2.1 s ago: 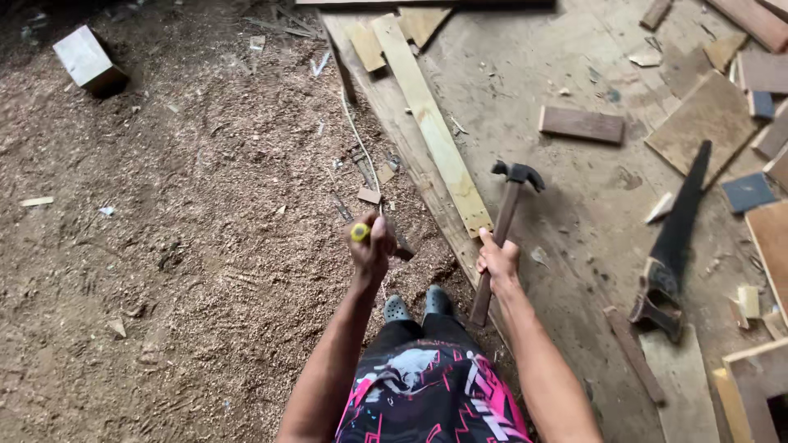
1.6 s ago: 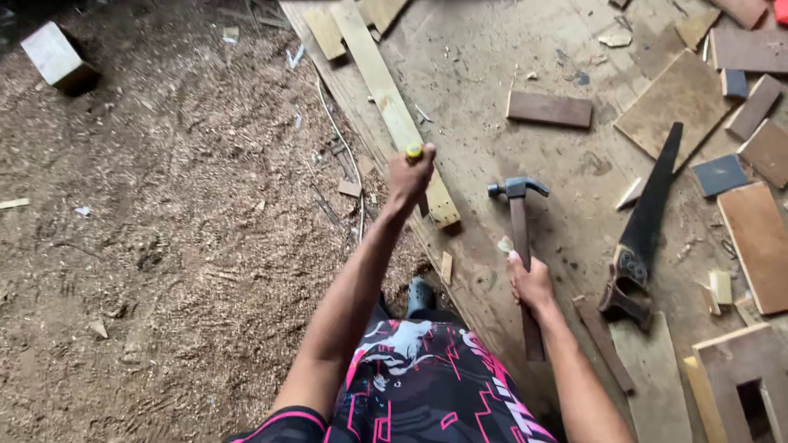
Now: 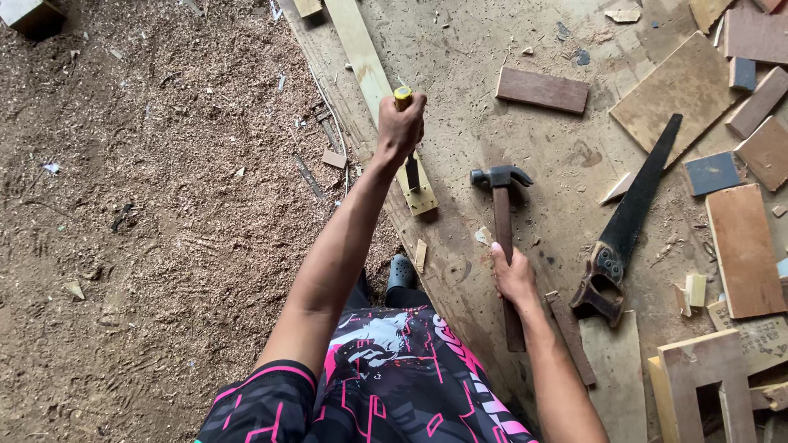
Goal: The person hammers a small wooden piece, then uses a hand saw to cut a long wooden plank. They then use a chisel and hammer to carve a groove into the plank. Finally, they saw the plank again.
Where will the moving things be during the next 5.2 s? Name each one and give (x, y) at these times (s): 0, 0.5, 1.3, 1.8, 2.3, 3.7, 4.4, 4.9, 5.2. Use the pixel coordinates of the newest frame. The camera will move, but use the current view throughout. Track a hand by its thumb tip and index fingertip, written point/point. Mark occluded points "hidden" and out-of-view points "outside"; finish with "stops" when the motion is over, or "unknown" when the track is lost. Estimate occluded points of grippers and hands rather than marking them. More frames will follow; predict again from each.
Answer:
claw hammer with wooden handle: (504, 229) (503, 229) (504, 229) (503, 230) (504, 218) (503, 108) (531, 134) (543, 188) (529, 203)
yellow-handled chisel: (408, 130) (407, 133) (404, 131) (406, 132) (409, 143) (414, 128) (409, 144) (382, 138) (393, 137)
left hand: (422, 94)/(418, 113) (420, 94)/(417, 111) (418, 93)/(415, 111) (419, 93)/(416, 111) (424, 108)/(422, 129) (440, 111)/(431, 128) (423, 115)/(418, 129) (393, 105)/(391, 125) (410, 108)/(404, 129)
right hand: (493, 246)/(494, 261) (493, 246)/(494, 259) (494, 247)/(495, 260) (494, 249)/(491, 259) (494, 234)/(496, 250) (523, 166)/(543, 161) (535, 182)/(556, 181) (539, 218)/(549, 233) (530, 231)/(542, 241)

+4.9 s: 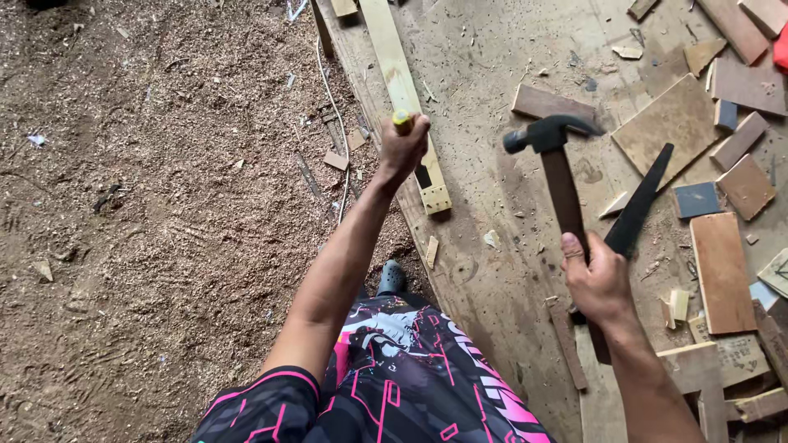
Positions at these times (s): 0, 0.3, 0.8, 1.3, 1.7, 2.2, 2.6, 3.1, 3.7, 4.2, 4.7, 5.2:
claw hammer with wooden handle: (568, 207) (551, 221) (543, 203) (504, 157) (617, 100) (636, 107) (621, 133) (612, 138) (588, 170) (542, 173) (503, 182) (498, 185)
yellow-handled chisel: (411, 148) (422, 148) (425, 148) (433, 150) (435, 157) (436, 159) (438, 157) (441, 160) (440, 166) (441, 159) stops
left hand: (426, 118)/(422, 136) (441, 123)/(433, 141) (447, 127)/(437, 142) (456, 135)/(443, 150) (458, 144)/(447, 157) stops
right hand: (565, 234)/(568, 249) (553, 245)/(559, 256) (547, 231)/(561, 233) (530, 191)/(541, 200) (569, 180)/(579, 192) (562, 191)/(574, 201) (583, 204)/(592, 212) (583, 211)/(594, 216) (554, 220)/(569, 229) (543, 216)/(553, 223) (526, 222)/(541, 222) (521, 223)/(530, 229)

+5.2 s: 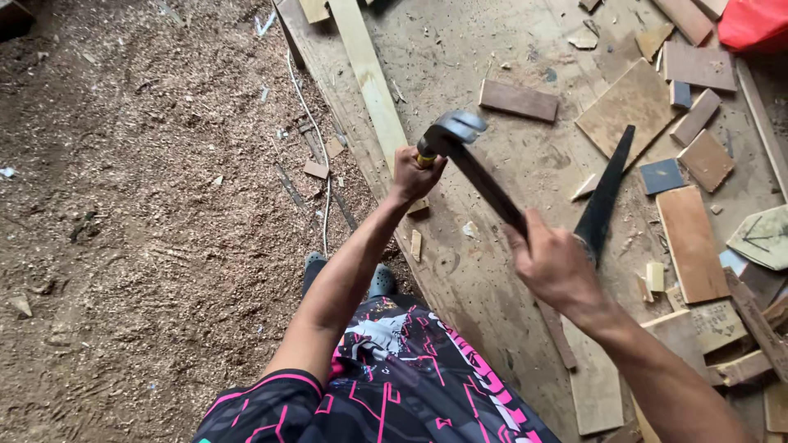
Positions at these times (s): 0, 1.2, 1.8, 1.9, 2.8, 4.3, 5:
claw hammer with wooden handle: (486, 187) (574, 145) (561, 195) (552, 203) (541, 179) (597, 119) (503, 180)
yellow-handled chisel: (422, 167) (426, 173) (375, 155) (381, 153) (430, 152) (438, 164) (440, 159)
left hand: (446, 154)/(437, 168) (447, 158)/(439, 175) (377, 124)/(375, 141) (382, 126)/(381, 142) (450, 136)/(443, 154) (460, 149)/(451, 161) (460, 152)/(450, 166)
right hand: (512, 222)/(521, 227) (562, 210)/(571, 221) (555, 227)/(556, 237) (548, 233)/(549, 245) (546, 225)/(548, 228) (585, 187)/(588, 201) (534, 213)/(544, 214)

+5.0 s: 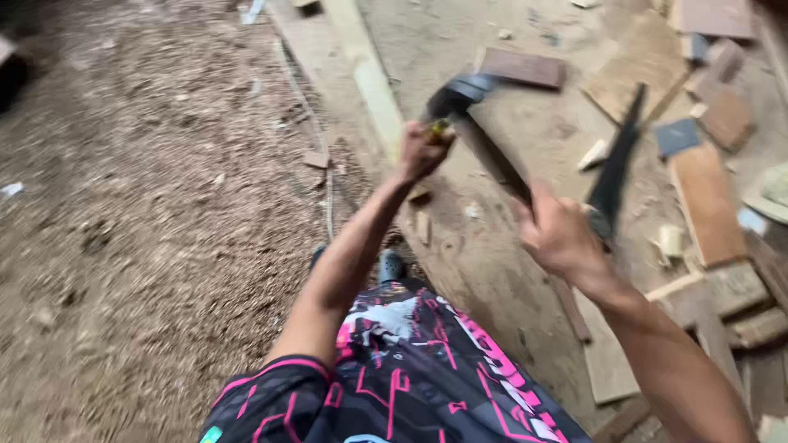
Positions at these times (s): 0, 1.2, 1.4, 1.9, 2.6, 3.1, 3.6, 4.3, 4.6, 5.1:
claw hammer with wooden handle: (492, 158) (528, 216) (522, 216) (515, 221) (507, 222) (463, 147) (479, 145) (514, 152) (508, 147) (518, 159)
yellow-handled chisel: (432, 141) (402, 140) (400, 137) (394, 136) (398, 136) (396, 141) (400, 154) (399, 161) (400, 154) (401, 162)
left hand: (452, 132)/(442, 148) (418, 113)/(414, 132) (416, 111)/(413, 130) (408, 109)/(405, 128) (416, 113)/(410, 133) (414, 126)/(409, 146) (422, 142)/(414, 162) stops
right hand: (526, 190)/(539, 190) (525, 233)/(523, 250) (520, 236)/(520, 253) (511, 239)/(510, 254) (504, 238)/(506, 253) (478, 191)/(501, 176) (488, 201)/(505, 208) (498, 207)/(510, 215) (502, 212)/(525, 214) (519, 213)/(536, 211)

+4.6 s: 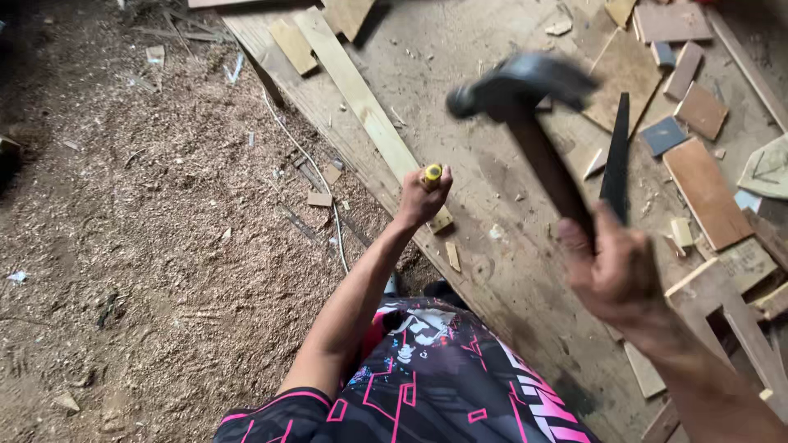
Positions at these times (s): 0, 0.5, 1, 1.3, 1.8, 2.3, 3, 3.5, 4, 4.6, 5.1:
claw hammer with wooden handle: (550, 170) (558, 179) (542, 211) (523, 206) (581, 185) (547, 197) (538, 226) (544, 227) (547, 196) (599, 166) (567, 214)
yellow-handled chisel: (428, 186) (430, 192) (410, 183) (423, 188) (428, 193) (428, 194) (405, 173) (433, 163) (448, 172) (452, 175) (417, 163)
left hand: (448, 175)/(444, 191) (448, 175)/(446, 189) (423, 157)/(421, 175) (442, 172)/(440, 186) (449, 178)/(444, 195) (447, 179)/(442, 195) (418, 149)/(421, 166) (452, 143)/(446, 163) (469, 160)/(465, 173) (474, 165)/(469, 172) (430, 138)/(431, 156)
right hand: (558, 231)/(575, 229) (569, 229)/(582, 224) (559, 252)/(568, 258) (546, 253)/(557, 256) (584, 241)/(590, 246) (560, 252)/(567, 256) (543, 265)/(541, 273) (547, 267)/(550, 282) (556, 240)/(557, 252) (580, 221)/(585, 228) (564, 247)/(569, 262)

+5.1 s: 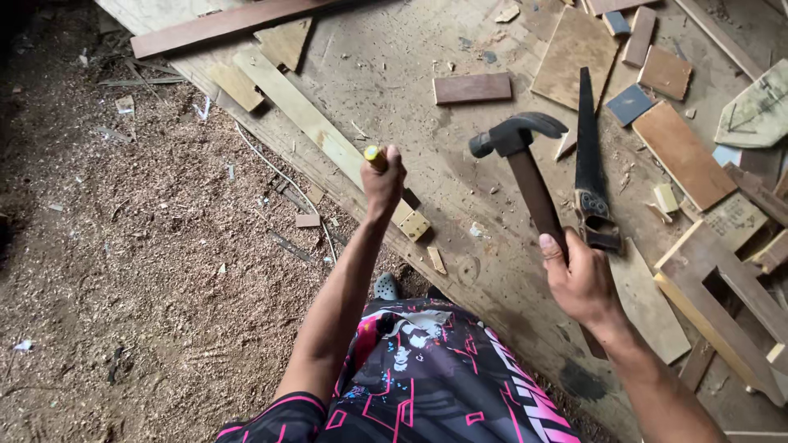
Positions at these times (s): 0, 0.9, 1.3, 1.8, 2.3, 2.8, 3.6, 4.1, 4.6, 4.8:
claw hammer with wooden handle: (539, 203) (516, 164) (534, 128) (523, 130) (519, 183) (516, 200) (470, 195) (475, 206) (473, 217) (510, 190)
yellow-handled chisel: (388, 174) (408, 177) (409, 176) (413, 179) (403, 173) (397, 181) (409, 189) (413, 194) (411, 199) (396, 184)
left hand: (396, 147)/(401, 165) (423, 158)/(422, 174) (426, 161)/(424, 176) (431, 166)/(428, 178) (418, 153)/(418, 170) (408, 155)/(405, 176) (426, 176)/(421, 189) (429, 180)/(427, 186) (429, 181)/(428, 191) (410, 167)/(412, 182)
right hand: (541, 237)/(550, 250) (528, 215)/(533, 226) (546, 184)/(557, 187) (542, 190)/(552, 195) (525, 228)/(535, 233) (524, 235)/(534, 244) (502, 228)/(515, 220) (507, 236)/(521, 227) (500, 243)/(517, 232) (524, 237)/(534, 240)

